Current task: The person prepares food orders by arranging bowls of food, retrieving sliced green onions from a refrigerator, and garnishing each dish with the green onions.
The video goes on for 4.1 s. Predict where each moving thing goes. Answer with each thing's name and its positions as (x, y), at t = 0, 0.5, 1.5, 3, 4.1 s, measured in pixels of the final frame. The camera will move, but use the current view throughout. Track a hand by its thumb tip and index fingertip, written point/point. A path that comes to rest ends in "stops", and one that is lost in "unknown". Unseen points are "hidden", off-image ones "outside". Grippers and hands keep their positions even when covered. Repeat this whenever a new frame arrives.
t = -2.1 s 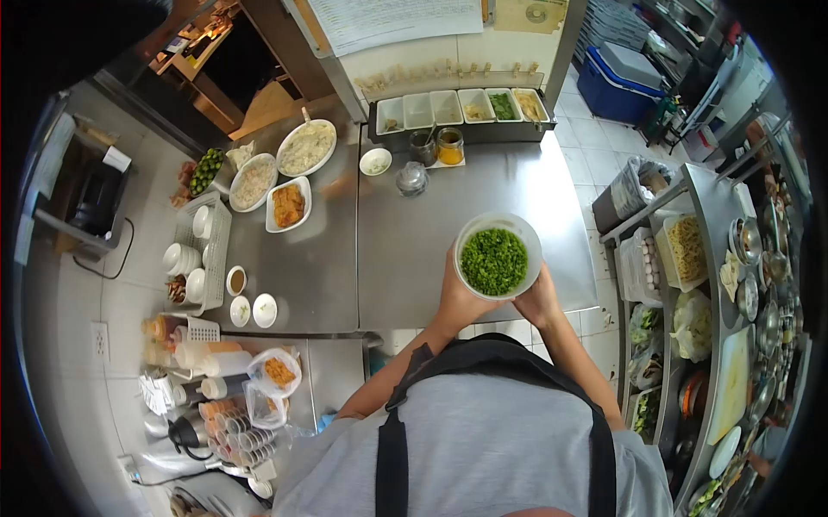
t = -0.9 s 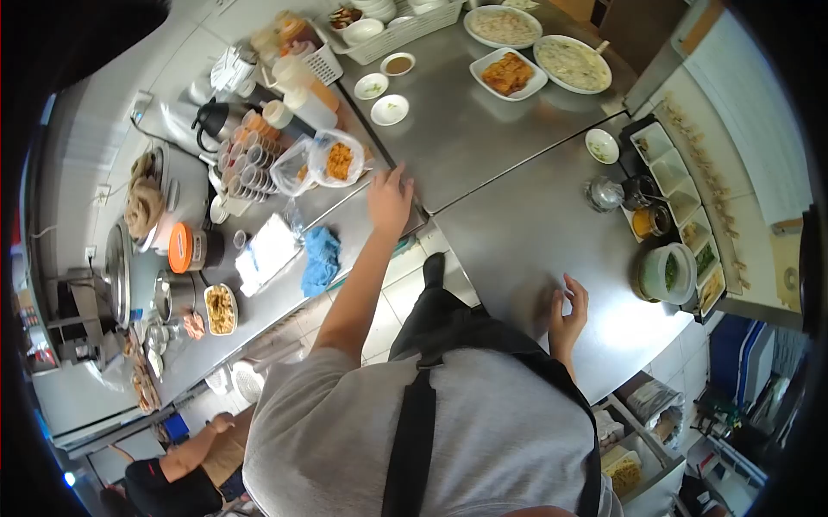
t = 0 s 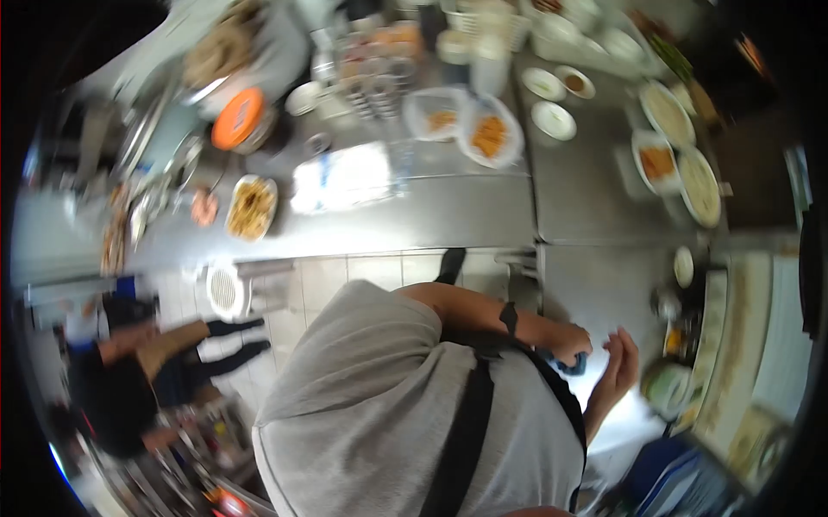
blue cleaning cloth: (572, 363) (546, 278) (427, 253) (573, 337) (573, 337)
square white bowl of yellow stir-fry: (251, 208) (251, 208) (258, 223) (592, 278) (597, 215)
left hand: (572, 355)/(581, 350) (355, 247)/(368, 234) (251, 252)/(258, 255) (547, 277)/(547, 262) (563, 199)/(562, 184)
right hand: (618, 341)/(620, 329) (573, 256)/(562, 253) (447, 236)/(429, 225) (750, 264)/(752, 262) (618, 290)/(619, 291)

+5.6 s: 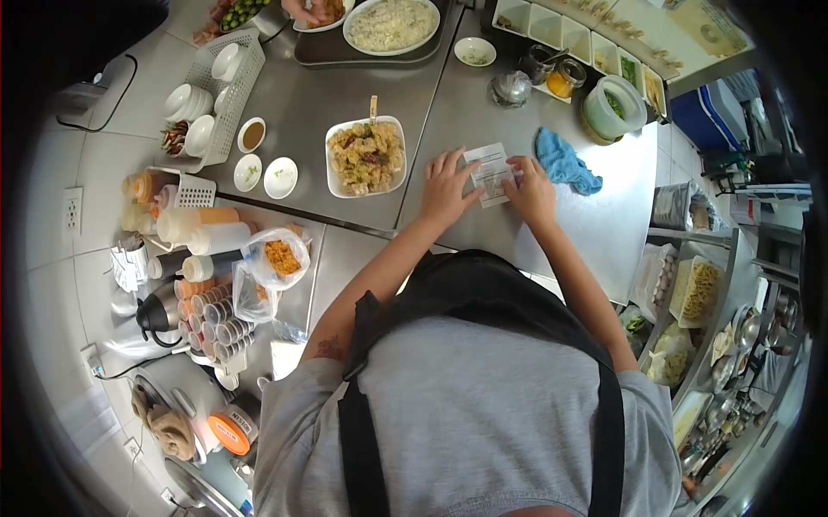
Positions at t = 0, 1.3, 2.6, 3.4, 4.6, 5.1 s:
paper order ticket: (490, 174) (465, 180) hidden hidden hidden hidden
large squeeze bottle of orange sauce: (197, 224) (197, 224) (197, 224) (197, 224) (264, 57) (348, 95)
left hand: (479, 189)/(476, 157) (359, 260)/(346, 248) (333, 291)/(322, 284) (325, 302)/(318, 293) (294, 308)/(286, 304) (198, 267)/(172, 259)
right hand: (508, 182)/(515, 163) (463, 167)/(470, 153) unknown

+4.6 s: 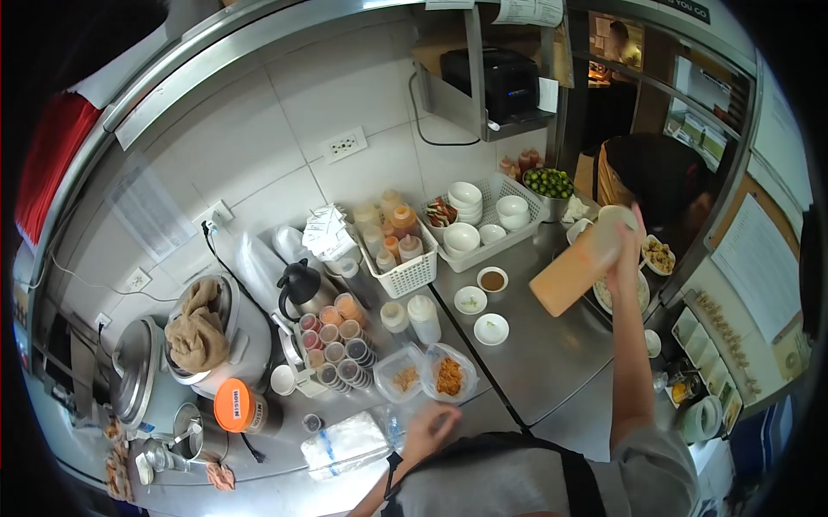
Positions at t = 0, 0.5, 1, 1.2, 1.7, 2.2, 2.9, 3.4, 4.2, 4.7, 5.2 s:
large squeeze bottle of orange sauce: (581, 264) (587, 325) (570, 342) (568, 342) (568, 340) (521, 305) (526, 288) (524, 282) (521, 281) (526, 286) (508, 288)
small squeeze bottle with cream cap: (396, 322) (393, 314) (385, 282) stops
white translucent squeeze bottle: (424, 319) (424, 319) (424, 319) (424, 319) (391, 315) stops
left hand: (452, 418)/(451, 411) (402, 318)/(394, 291) (395, 287)/(376, 264) (423, 305)/(391, 286) (410, 313)/(378, 302) (424, 387)/(416, 372) (428, 448)/(423, 438) (426, 444)/(421, 437) stops
right hand: (618, 226)/(625, 208) (602, 308)/(629, 287) (561, 342)/(590, 313) (555, 347)/(594, 318) (546, 346)/(577, 324) (530, 324)/(523, 286) (529, 297)/(503, 278) (527, 289)/(500, 273) (515, 279)/(502, 273) (528, 289)/(508, 274) (498, 304)/(503, 269)

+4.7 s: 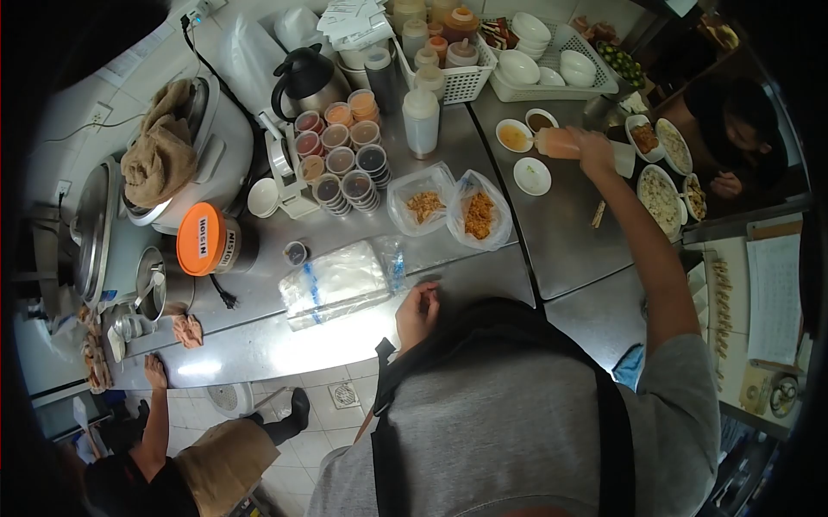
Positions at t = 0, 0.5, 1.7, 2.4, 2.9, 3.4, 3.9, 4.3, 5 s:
large squeeze bottle of orange sauce: (582, 149) (574, 142) (457, 110) stops
large squeeze bottle of dark sauce: (408, 11) (408, 11) (410, 10) outside (642, 116) (621, 149) (582, 205) (598, 202) (601, 194)
right hand: (587, 153)/(570, 127) (562, 154)/(578, 120) (404, 20)/(405, 15) outside (682, 98)/(654, 69) (618, 133)/(622, 115) (571, 215)/(579, 185) (581, 218)/(580, 181) (586, 208)/(580, 177)

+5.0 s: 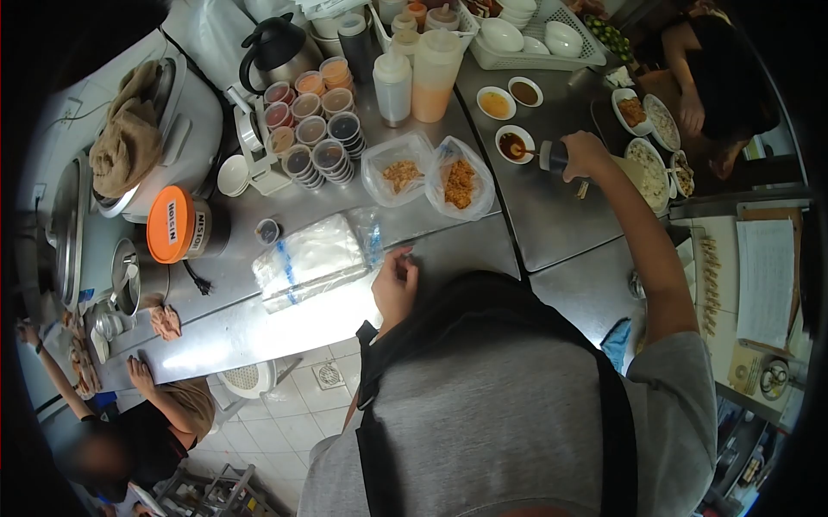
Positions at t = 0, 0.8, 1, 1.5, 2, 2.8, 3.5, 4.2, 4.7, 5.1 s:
blue cleaning cloth: (616, 344) (616, 344) (616, 344) (616, 344) (616, 344) (616, 344) (616, 344) (615, 342) (615, 359) (614, 364)
wooden clothespin: (582, 189) (582, 189) (582, 189) (582, 189) (583, 187) (585, 185) (713, 241) hidden hidden hidden
large squeeze bottle of dark sauce: (589, 164) (583, 179) (569, 177) outside outside outside hidden hidden hidden hidden
left hand: (411, 265)/(406, 250) (411, 264)/(407, 251) (411, 265)/(407, 252) (411, 262)/(408, 255) (410, 265)/(408, 257) (404, 268)/(407, 266) (431, 270)/(434, 263) (549, 279)/(554, 276) (592, 357)/(597, 360) (576, 381)/(570, 381)
right hand: (573, 177)/(566, 146) (564, 188)/(567, 155) (557, 181)/(570, 150) outside outside (585, 191)/(595, 195) (721, 245)/(721, 244) (614, 348)/(619, 346) (602, 369)/(608, 364) (563, 449)/(566, 444)

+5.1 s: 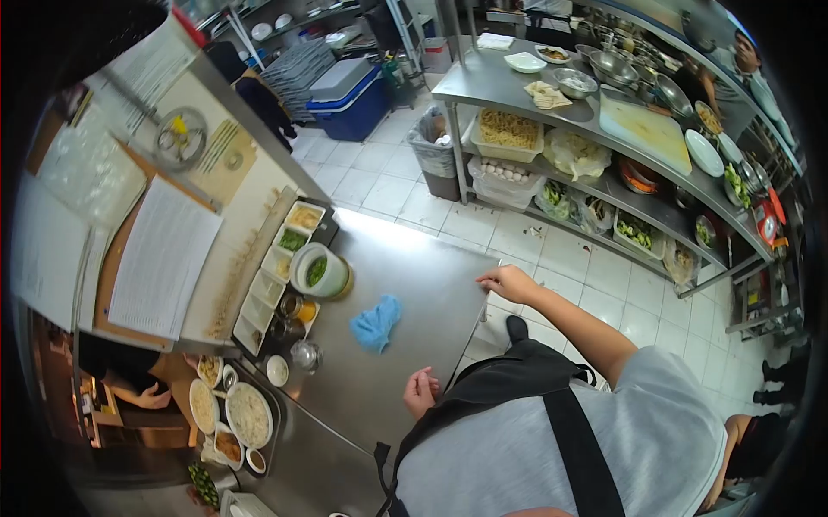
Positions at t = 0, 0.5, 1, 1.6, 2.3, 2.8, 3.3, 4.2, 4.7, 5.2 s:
square white bowl of brown braised food: (554, 54) (554, 54) (554, 54) (554, 54) (554, 54) (542, 46) (515, 33) (485, 459) outside outside
left hand: (424, 371)/(430, 369) (525, 204)/(530, 212) (560, 84)/(566, 92) (562, 66)/(559, 64) (534, 43)/(531, 44) (526, 52)/(522, 55) (491, 50)/(493, 56) (513, 470)/(504, 471) (643, 503)/(636, 512) outside
right hand: (485, 284)/(479, 281) (586, 229)/(583, 230) (607, 227)/(604, 228) (595, 248)/(592, 251) (614, 208)/(611, 212) (607, 237)/(604, 243) (613, 226)/(609, 228) (469, 300)/(473, 303) outside outside

